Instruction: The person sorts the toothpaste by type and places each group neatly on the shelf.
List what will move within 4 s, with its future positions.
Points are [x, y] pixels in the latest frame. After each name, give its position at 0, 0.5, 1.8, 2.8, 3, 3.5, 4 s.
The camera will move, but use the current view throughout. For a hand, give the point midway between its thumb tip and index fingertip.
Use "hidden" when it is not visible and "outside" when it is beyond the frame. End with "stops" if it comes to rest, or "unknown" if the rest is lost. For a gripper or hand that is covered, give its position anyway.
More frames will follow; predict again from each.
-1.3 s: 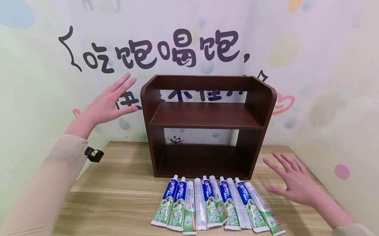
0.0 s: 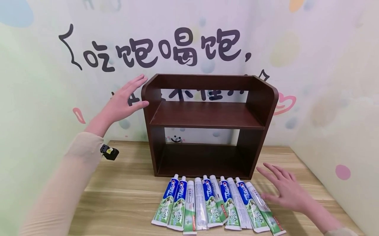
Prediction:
right hand: [257, 181] [255, 184] [256, 196] [256, 198] [257, 199] [257, 199] [258, 195]

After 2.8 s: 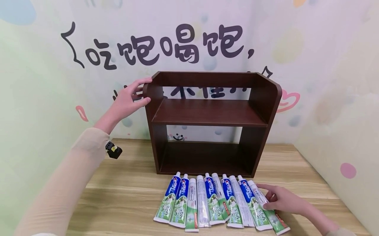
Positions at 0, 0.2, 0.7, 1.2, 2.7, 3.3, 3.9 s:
white and green toothpaste tube: [268, 208] [268, 208] [268, 208] [268, 205] [234, 176] [222, 158] [209, 135]
right hand: [258, 196] [259, 197] [260, 197] [260, 194] [229, 164] [217, 147] [206, 125]

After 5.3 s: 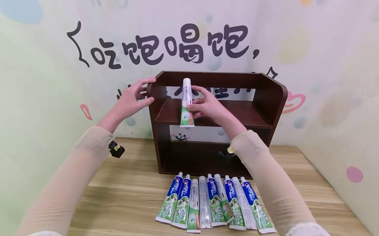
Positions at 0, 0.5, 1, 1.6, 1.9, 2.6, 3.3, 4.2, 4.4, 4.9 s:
white and green toothpaste tube: [187, 103] [180, 98] [172, 100] [166, 101] [166, 101] [163, 104] [163, 106] stops
right hand: [188, 96] [183, 92] [175, 94] [170, 96] [170, 98] [166, 103] [165, 107] [166, 110] stops

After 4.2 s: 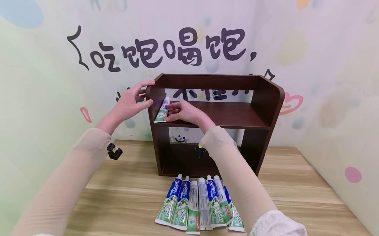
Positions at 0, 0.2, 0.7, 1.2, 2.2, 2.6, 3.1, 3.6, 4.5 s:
right hand: [165, 112] [165, 113] [165, 113] [164, 115] [165, 115] [166, 111] [176, 104] [193, 107] [223, 130]

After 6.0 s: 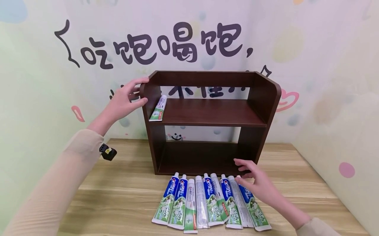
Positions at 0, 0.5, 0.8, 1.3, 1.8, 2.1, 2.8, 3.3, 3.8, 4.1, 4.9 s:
white and green toothpaste tube: [240, 202] [240, 202] [240, 202] [241, 202] [242, 202] [242, 201] [244, 200] [245, 200] [245, 199] [246, 200] [242, 194]
blue and green Crest toothpaste tube: [252, 205] [252, 205] [252, 205] [258, 205] [261, 203] stops
right hand: [234, 169] [232, 181] [233, 186] [232, 195] [234, 197] [234, 197] [239, 193] [239, 193] [238, 192] [237, 192] [237, 185]

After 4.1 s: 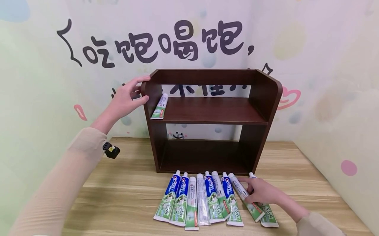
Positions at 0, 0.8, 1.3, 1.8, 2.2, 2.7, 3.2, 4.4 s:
white and green toothpaste tube: [246, 197] [243, 191] [237, 187] [227, 171] [219, 149] [211, 129] [201, 110] [186, 95]
right hand: [238, 190] [238, 183] [233, 177] [223, 160] [217, 140] [210, 121] [202, 103] [189, 89]

